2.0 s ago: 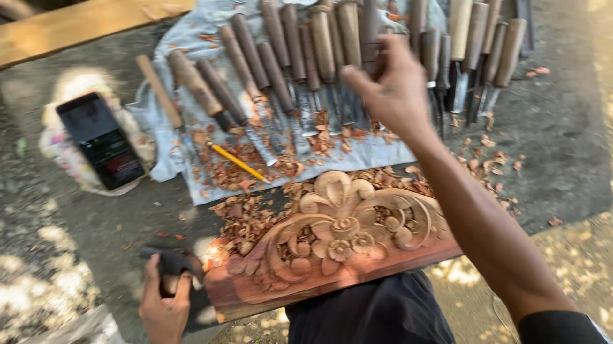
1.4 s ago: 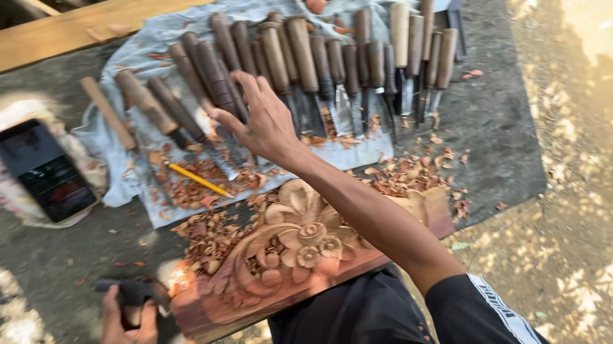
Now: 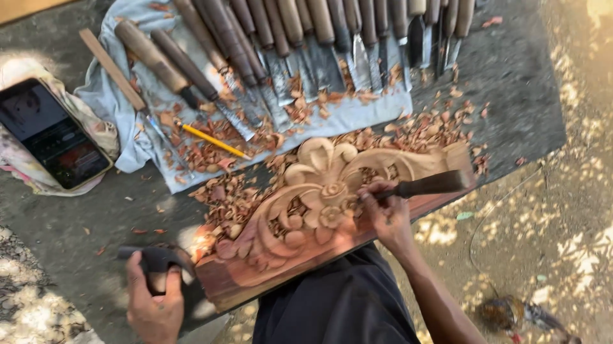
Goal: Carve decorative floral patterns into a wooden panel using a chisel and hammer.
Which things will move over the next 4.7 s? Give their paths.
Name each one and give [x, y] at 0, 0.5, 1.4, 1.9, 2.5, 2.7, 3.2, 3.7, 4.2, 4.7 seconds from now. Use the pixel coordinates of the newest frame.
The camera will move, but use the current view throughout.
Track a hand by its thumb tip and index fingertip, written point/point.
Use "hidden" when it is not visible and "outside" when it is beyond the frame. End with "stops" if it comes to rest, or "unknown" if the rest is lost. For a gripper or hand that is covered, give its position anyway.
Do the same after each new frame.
claw hammer: [158, 261] [173, 251] [270, 193] [292, 194] [314, 190] [319, 190] [294, 180] [297, 183] [297, 173] [301, 192]
narrow gouge with dark handle: [417, 187] [390, 223] [390, 230] hidden hidden hidden hidden hidden hidden hidden
left hand: [175, 270]/[137, 255] [176, 264]/[162, 222] [271, 220]/[265, 162] [368, 259]/[371, 237] [366, 197]/[399, 190] [359, 205]/[396, 180] [315, 200]/[350, 174] [334, 210]/[368, 174] [332, 174]/[344, 158] [332, 201]/[361, 172]
right hand: [365, 199]/[370, 191] [344, 214]/[361, 205] [343, 221]/[358, 219] [336, 219]/[350, 216] [339, 234]/[350, 230] [337, 235]/[348, 230] [333, 236]/[343, 229] [331, 237]/[340, 229] [328, 235]/[336, 227] [326, 235]/[332, 225]

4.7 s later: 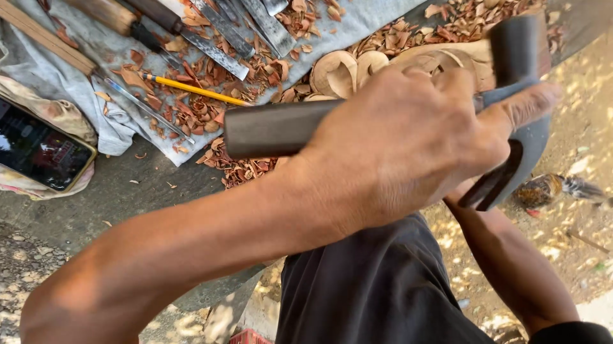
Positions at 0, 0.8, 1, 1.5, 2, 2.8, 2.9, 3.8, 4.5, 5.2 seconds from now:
claw hammer: [412, 122] [424, 113] [422, 108] [464, 124] [237, 233] [190, 289] [202, 285] [318, 153] [315, 140] [322, 253]
narrow gouge with dark handle: hidden hidden hidden hidden [356, 198] [344, 170] [343, 164] [351, 142] [357, 136] [353, 100]
left hand: [476, 133]/[549, 77] [573, 185]/outside [526, 175]/[538, 156] [504, 157]/outside [264, 241]/[225, 209] [216, 293]/[209, 280] [240, 290]/[214, 272] [303, 171]/[280, 124] [340, 160]/[295, 103] [335, 256]/[286, 239]
right hand: [377, 159]/[383, 146] [376, 157]/[380, 143] [376, 158]/[380, 143] [400, 141]/[404, 115] [371, 215]/[353, 178] [333, 193]/[337, 169] [331, 182]/[334, 162] [345, 150]/[341, 142] [356, 151]/[348, 138] [383, 138]/[368, 139]

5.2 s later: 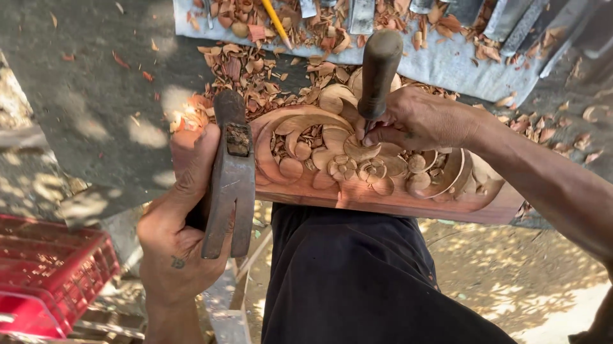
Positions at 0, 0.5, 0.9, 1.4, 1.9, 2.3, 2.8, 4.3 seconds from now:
claw hammer: [228, 177] [238, 183] [249, 172] [280, 152] [386, 114] [409, 114] [385, 83] [317, 69]
narrow gouge with dark handle: [375, 88] [355, 85] [381, 77] [375, 84] hidden hidden hidden outside
left hand: [238, 191]/[204, 132] [248, 200]/[213, 147] [264, 189]/[222, 124] [282, 165]/[245, 74] [334, 130]/[310, 7] [339, 115]/[325, 14] [338, 109]/[343, 61] [302, 104]/[310, 21]
right hand: [369, 143]/[357, 134] [365, 137]/[359, 131] [365, 136]/[355, 128] [362, 141]/[358, 130] [368, 134]/[365, 125] [374, 133]/[371, 125] [376, 136]/[375, 129] outside

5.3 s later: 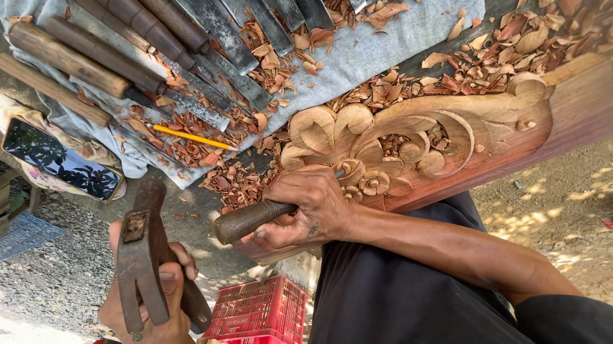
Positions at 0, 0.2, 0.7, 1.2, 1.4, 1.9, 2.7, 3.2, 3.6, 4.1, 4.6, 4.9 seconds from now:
claw hammer: [151, 263] [142, 268] [214, 243] [215, 240] [208, 252] [171, 271] [169, 260] [173, 247] [173, 257] [146, 280] [109, 232] [85, 193]
narrow gouge with dark handle: [273, 207] [274, 207] [274, 201] [281, 197] [273, 196] outside [341, 252] [422, 82] [413, 152] [435, 203] [402, 212] [415, 215]
left hand: [172, 258]/[143, 229] [160, 265]/[128, 232] [221, 257]/[183, 222] [214, 253]/[172, 215] [208, 267]/[166, 233] [183, 273]/[172, 272] [181, 260]/[154, 254] [187, 253]/[155, 247] [188, 261]/[152, 254] [167, 282]/[126, 267] [133, 248]/[66, 190] [114, 226]/[46, 147]
right hand: [263, 232]/[272, 205] [268, 229]/[278, 208] [273, 218]/[274, 196] [275, 212]/[276, 195] [273, 213]/[277, 200] outside [338, 268]/[351, 251] [408, 127]/[407, 88] [387, 179]/[379, 156] [374, 196]/[374, 184] [349, 183]/[366, 178] [347, 171]/[361, 165]

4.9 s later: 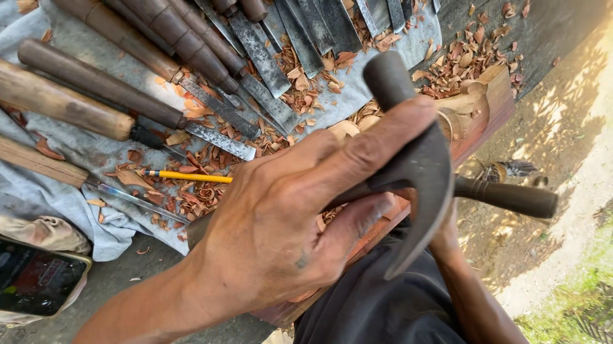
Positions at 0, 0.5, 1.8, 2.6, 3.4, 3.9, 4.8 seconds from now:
claw hammer: [393, 167] [395, 137] [420, 172] [418, 185] [471, 211] [489, 250] [223, 304]
narrow gouge with dark handle: [488, 194] hidden hidden hidden hidden hidden outside
left hand: [390, 212]/[420, 102] [389, 178]/[445, 85] [494, 239]/[491, 230] [520, 267]/[526, 252] [602, 261]/[607, 236] [567, 252]/outside [241, 306]/[215, 306]
right hand: [406, 184]/[417, 174] [386, 180]/[389, 173] [374, 185]/[376, 176] [372, 177]/[374, 166] [396, 163]/[392, 146] [443, 162]/[429, 141] outside

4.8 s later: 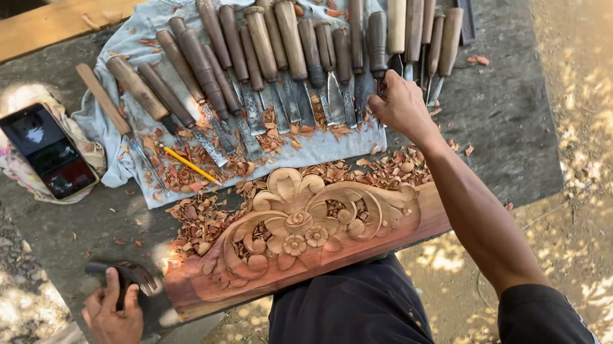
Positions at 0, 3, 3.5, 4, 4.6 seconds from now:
narrow gouge with dark handle: [378, 65] [364, 77] stops
small chisel with slim brown handle: [433, 61] [433, 61] [433, 61] [412, 67] [337, 191]
right hand: [370, 95]/[384, 92] [241, 276]/[250, 276] [340, 130]/[344, 113] [404, 83]/[408, 79] [322, 208]/[312, 194]

